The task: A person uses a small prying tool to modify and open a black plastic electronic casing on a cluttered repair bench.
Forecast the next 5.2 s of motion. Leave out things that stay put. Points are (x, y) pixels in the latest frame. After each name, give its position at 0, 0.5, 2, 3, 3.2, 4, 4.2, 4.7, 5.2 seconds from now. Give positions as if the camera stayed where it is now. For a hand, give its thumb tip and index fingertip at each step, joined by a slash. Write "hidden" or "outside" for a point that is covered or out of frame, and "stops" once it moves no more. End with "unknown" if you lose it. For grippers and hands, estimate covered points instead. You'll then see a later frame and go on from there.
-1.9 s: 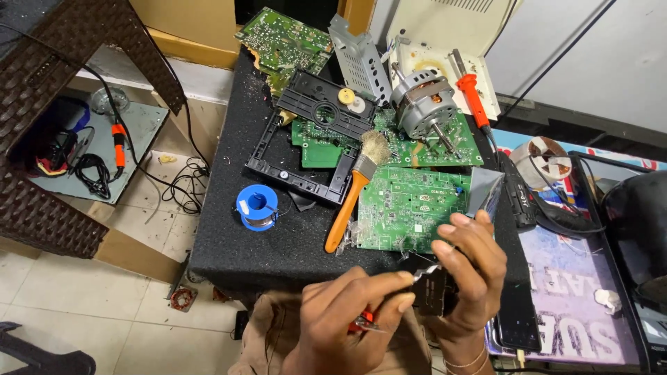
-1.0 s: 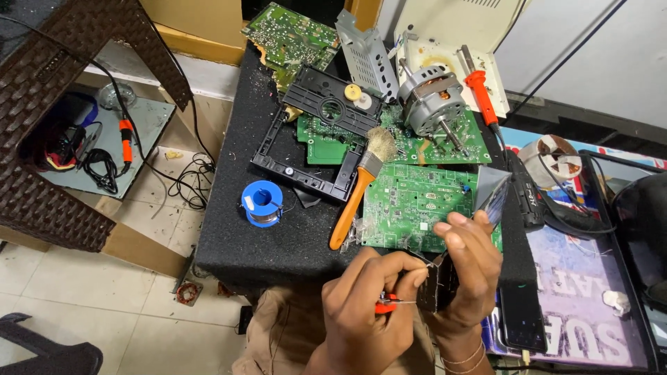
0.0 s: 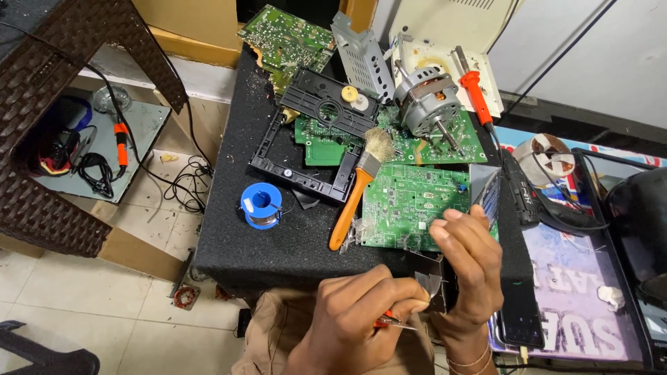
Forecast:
black vented casing with grey interior: (467, 240) (467, 237) (471, 235) (480, 236) (487, 233) (477, 240) (474, 238) (480, 244) (486, 246)
red utility knife: (386, 320) (385, 335) (403, 318) outside outside (388, 312) (382, 314) (378, 320) (377, 323)
crumpled strip of clear tape: (427, 285) (433, 291) (444, 289) (440, 303) (461, 297) (435, 296) (432, 305) (427, 318) (428, 331)
left hand: (409, 287)/(419, 296) (331, 320)/(333, 313) (431, 282)/(424, 277) (435, 365)/(427, 371) (447, 367)/outside (427, 287)/(410, 304) (423, 292)/(410, 313) (418, 308)/(399, 328) (421, 326)/(401, 337)
right hand: (445, 256)/(438, 233) (438, 259)/(448, 221) (427, 270)/(435, 217) (442, 273)/(470, 211) (464, 251)/(489, 200) (463, 257)/(459, 218) (464, 247)/(455, 218) (473, 262)/(466, 234) (479, 267)/(484, 237)

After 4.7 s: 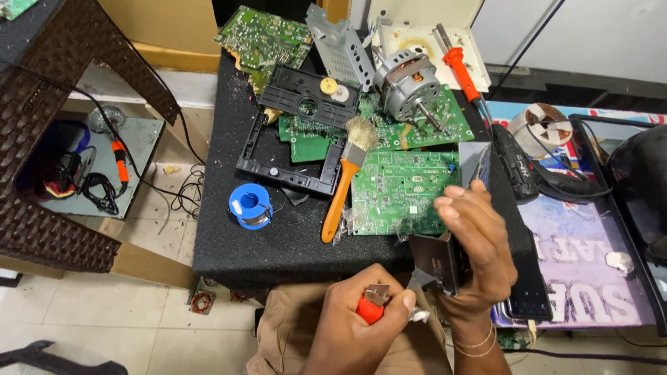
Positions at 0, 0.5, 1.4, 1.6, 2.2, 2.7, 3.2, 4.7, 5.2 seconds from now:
black vented casing with grey interior: (459, 224) (465, 226) (469, 225) (473, 225) (471, 229) (509, 221) stops
red utility knife: (370, 308) (370, 312) (384, 286) (383, 288) (399, 309) (407, 313) (424, 289) (430, 316) (417, 307)
crumpled strip of clear tape: (419, 302) (420, 315) (450, 286) (447, 282) (443, 292) (472, 293) (487, 290) (493, 322) (486, 316)
left hand: (410, 293)/(391, 315) (413, 311)/(394, 323) (437, 270)/(428, 276) (431, 269)/(427, 284) (432, 296)/(419, 305) (453, 297)/(455, 303) (475, 273)/(470, 272) (468, 325)/(467, 322) (442, 306)/(463, 305)
right hand: (452, 242)/(445, 215) (459, 247)/(462, 216) (447, 265)/(475, 217) (453, 256)/(479, 218) (472, 251)/(478, 223) (518, 215)/(534, 202) (515, 222)/(531, 208) (518, 226)/(537, 218) (515, 228)/(532, 221)

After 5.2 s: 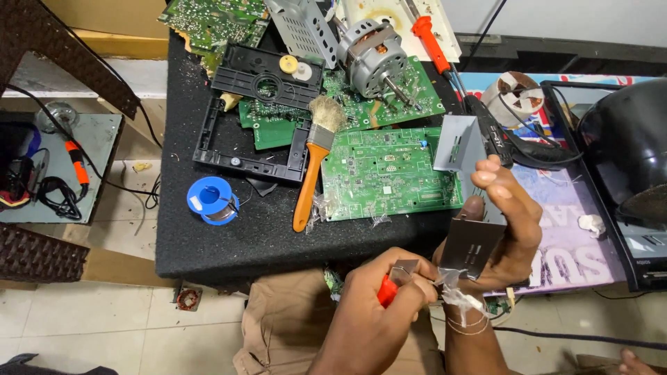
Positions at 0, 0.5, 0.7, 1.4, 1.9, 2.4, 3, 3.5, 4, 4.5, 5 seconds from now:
black vented casing with grey interior: (471, 196) (465, 198) (470, 197) (473, 202) (501, 192) (498, 186) (467, 183) (417, 174) (407, 169) (406, 178) (396, 185)
red utility knife: (389, 290) (392, 293) (397, 302) (403, 320) (408, 330) (394, 311) (402, 294) (358, 268) (359, 292) (335, 268) (337, 264)
crumpled strip of clear tape: (456, 292) (456, 296) (460, 298) (461, 309) (466, 330) (459, 290) (444, 275) (399, 240) (409, 275) (380, 245) (370, 247)
left hand: (413, 286)/(434, 283) (442, 277)/(434, 290) (447, 287)/(439, 303) (451, 305)/(443, 324) (464, 326)/(457, 317) (443, 276)/(446, 262) (428, 248)/(420, 252) (379, 227)/(374, 232) (384, 258)/(388, 262) (369, 231)/(359, 211) (355, 234)/(350, 237)
right hand: (479, 201)/(495, 193) (478, 202)/(488, 189) (484, 201)/(491, 189) (485, 213)/(498, 199) (495, 190)/(552, 159) (480, 185)/(558, 148) (449, 203)/(508, 146) (392, 187)/(425, 129) (377, 199)/(408, 121) (377, 188)/(408, 131) (367, 216)/(395, 144)

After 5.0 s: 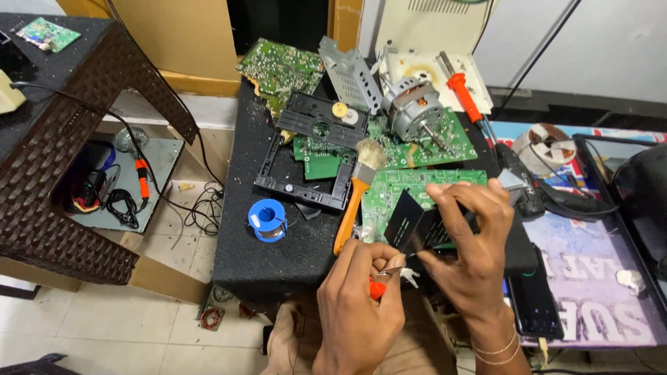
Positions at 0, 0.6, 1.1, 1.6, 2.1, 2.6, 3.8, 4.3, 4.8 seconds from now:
black vented casing with grey interior: (436, 222) (429, 223) (463, 221) (561, 247) (535, 237) (454, 221) (441, 227) (438, 236) (443, 236)
red utility knife: (377, 289) (364, 294) (367, 305) (378, 309) (389, 314) (378, 295) (386, 305) (377, 318) (368, 330)
crumpled strip of clear tape: (409, 276) (403, 288) (419, 309) (426, 315) (433, 320) (421, 289) (401, 271) hidden hidden
left hand: (395, 263)/(391, 265) (391, 270)/(389, 275) (392, 288)/(390, 295) unknown
right hand: (407, 247)/(436, 186) (400, 242)/(431, 184) (443, 240)/(484, 166) (565, 268)/(578, 174) (459, 252)/(600, 187) (409, 240)/(467, 169) (404, 245)/(442, 175) (403, 244)/(453, 206) (424, 279)/(443, 187)

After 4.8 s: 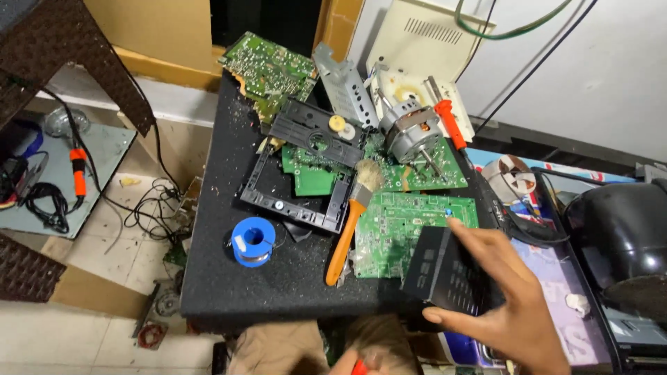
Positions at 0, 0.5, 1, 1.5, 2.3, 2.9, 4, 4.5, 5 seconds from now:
black vented casing with grey interior: (450, 271) (423, 271) (419, 273) (459, 276) (467, 272) (466, 272) (495, 309) (480, 317) (476, 328)
red utility knife: (360, 368) (373, 326) (375, 326) (390, 326) (426, 298) (420, 300) outside outside outside
left hand: (371, 374)/(376, 367) (391, 313)/(391, 317) (393, 313)/(384, 326) (412, 316)/(389, 332) (446, 303)/(401, 310) (442, 304)/(401, 318) (479, 368)/(465, 340) outside outside/(458, 372)
right hand: (426, 315)/(453, 220) (405, 303)/(407, 226) (402, 308)/(413, 221) (438, 296)/(459, 265) (440, 305)/(453, 282) (434, 300)/(450, 284) (510, 337)/(563, 285) (489, 336)/(490, 282) (480, 337)/(473, 271)

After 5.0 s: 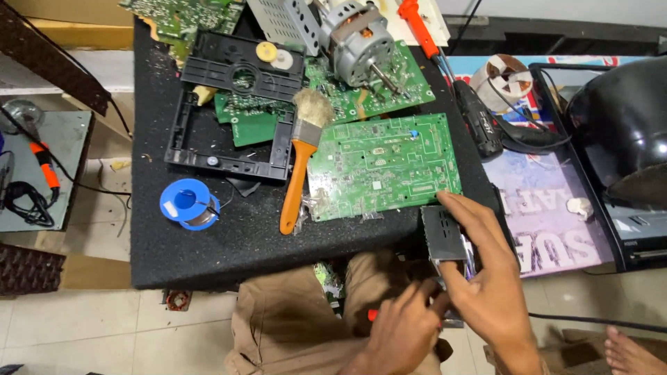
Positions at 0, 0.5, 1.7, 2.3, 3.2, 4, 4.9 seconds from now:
black vented casing with grey interior: (446, 250) (444, 254) (445, 252) (430, 310) (412, 331) (409, 300) (433, 300)
red utility knife: (373, 315) (388, 315) (395, 318) (370, 334) (368, 360) (370, 358) outside
left hand: (434, 316)/(445, 293) (410, 295)/(408, 294) (430, 294)/(418, 295) (418, 316)/(410, 318) (391, 342)/(370, 361) (404, 330)/(393, 328) (440, 356)/(428, 349)
right hand: (452, 259)/(439, 192) (462, 273)/(438, 202) (450, 262)/(462, 196) (429, 318)/(438, 275) (433, 334)/(421, 320) (411, 311)/(430, 272) (478, 321)/(479, 339)

